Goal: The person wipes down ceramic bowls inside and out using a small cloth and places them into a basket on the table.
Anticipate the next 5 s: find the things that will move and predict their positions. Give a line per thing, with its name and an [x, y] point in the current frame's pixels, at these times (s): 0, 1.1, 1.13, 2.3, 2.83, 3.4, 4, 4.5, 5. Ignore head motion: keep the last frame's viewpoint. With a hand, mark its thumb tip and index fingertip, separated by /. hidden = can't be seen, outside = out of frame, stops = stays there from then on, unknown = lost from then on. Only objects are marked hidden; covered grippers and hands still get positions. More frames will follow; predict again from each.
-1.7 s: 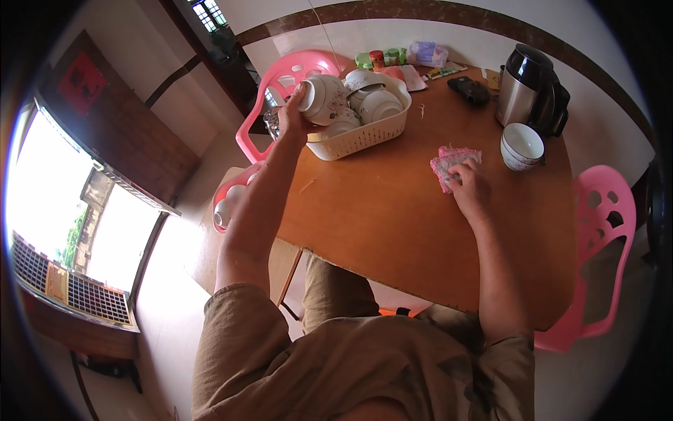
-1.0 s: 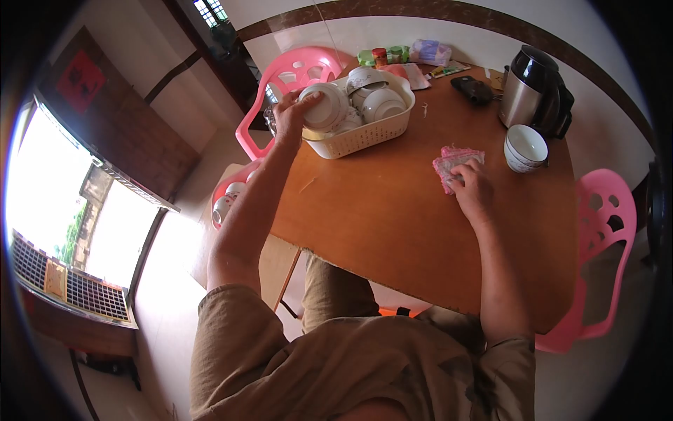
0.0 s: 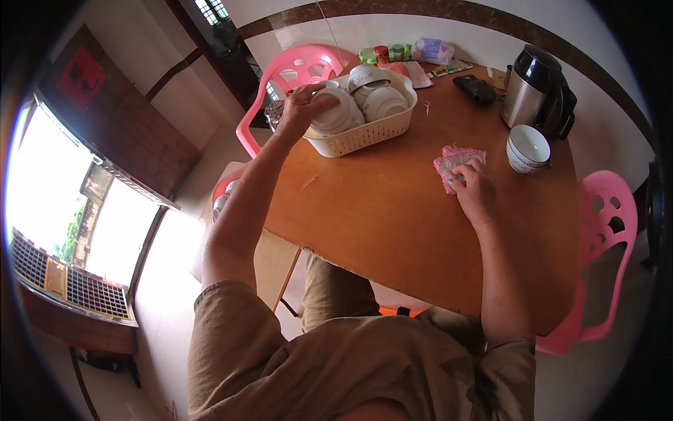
white floral ceramic bowl: [332, 111] [341, 110] [341, 110] [320, 115] stops
small pink and white cloth: [459, 166] [459, 166] [459, 166] [459, 166] [459, 166] [453, 168] [458, 175] [459, 177] [466, 199]
left hand: [334, 101]/[327, 89] [346, 103]/[335, 87] [344, 104]/[333, 88] [322, 126]/[300, 105] [328, 128]/[303, 106] [381, 151]/[376, 125] [457, 180]/[458, 164] [461, 190]/[462, 173] [468, 207]/[473, 193]
right hand: [454, 181]/[457, 174] [454, 180]/[456, 174] [454, 180]/[456, 175] [453, 182]/[455, 175] [452, 182]/[453, 176] [453, 181]/[453, 176] [464, 171]/[462, 161] [508, 148]/[516, 134] [519, 157]/[524, 154]

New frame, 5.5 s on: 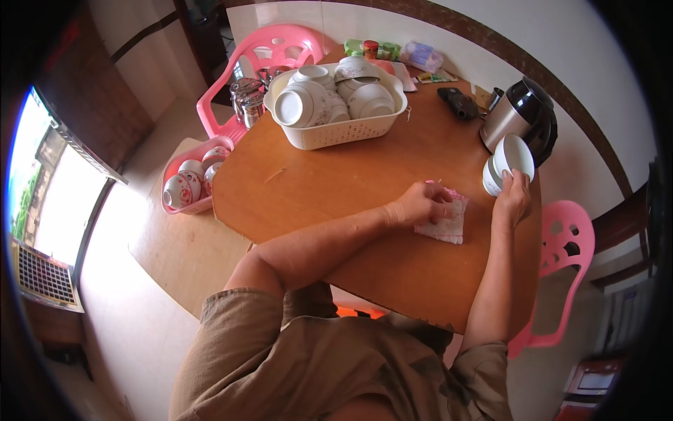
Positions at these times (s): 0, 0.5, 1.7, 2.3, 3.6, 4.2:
white dark-rimmed ceramic bowl: [514, 159] [430, 162] [435, 173] stops
left hand: [450, 212]/[449, 202] [401, 136]/[435, 151] [418, 148]/[439, 154] stops
right hand: [507, 172]/[510, 170] [435, 186]/[436, 181] [554, 379]/[570, 363] [558, 379]/[574, 367] [559, 346]/[563, 352] [545, 382]/[560, 370]

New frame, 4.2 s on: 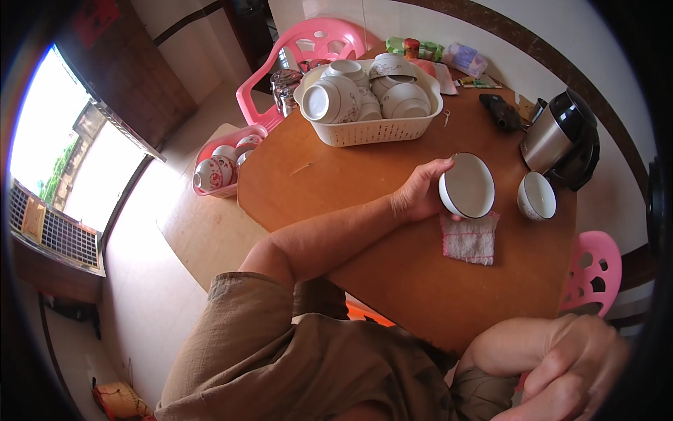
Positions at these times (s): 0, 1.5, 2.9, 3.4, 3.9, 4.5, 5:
white dark-rimmed ceramic bowl: [467, 186] [467, 186] [467, 186] [460, 183] [451, 171] [125, 154] [372, 174]
small pink and white cloth: [469, 238] [469, 238] [469, 238] [469, 238] [457, 232] [466, 228] [475, 221]
left hand: [451, 157]/[472, 167] [452, 156]/[473, 168] [452, 156]/[473, 167] [445, 159]/[464, 168] [442, 154]/[454, 156] [115, 146]/[126, 143] [349, 150]/[364, 138]
right hand: outside outside outside [485, 271]/[489, 264] [458, 231]/[460, 219] [477, 223]/[476, 215] [478, 219]/[487, 212]

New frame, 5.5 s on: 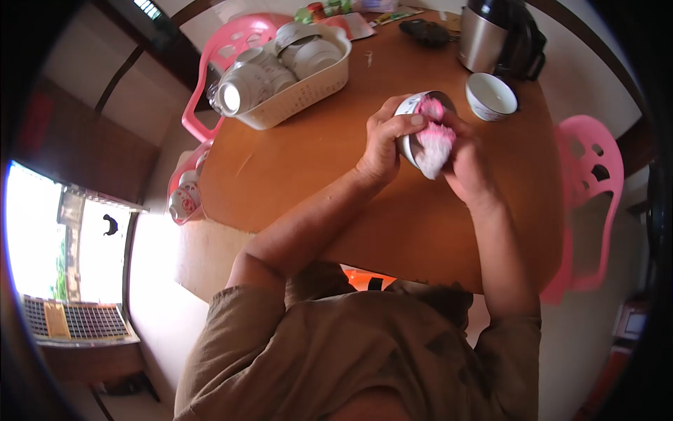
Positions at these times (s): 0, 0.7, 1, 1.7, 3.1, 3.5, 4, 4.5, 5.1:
white dark-rimmed ceramic bowl: [423, 127] [399, 118] [418, 134] [415, 130] [410, 125] [425, 122] [423, 130] [431, 184] [421, 146]
small pink and white cloth: [433, 139] [414, 140] [436, 131] [432, 156] [424, 175] [454, 159] [440, 175] [433, 145] [438, 105]
left hand: [413, 119]/[422, 100] [394, 110]/[399, 90] [400, 107]/[424, 109] [419, 139]/[413, 99] [425, 144]/[407, 97] [436, 142]/[419, 90] [429, 151]/[415, 100] [417, 124]/[448, 158] [410, 117]/[436, 121]
right hand: [435, 125]/[419, 111] [420, 137]/[411, 123] [441, 116]/[446, 108] [423, 137]/[423, 120] [426, 123]/[415, 120] [452, 116]/[444, 109] [439, 137]/[431, 130] [429, 139]/[428, 120] [430, 128]/[439, 96]

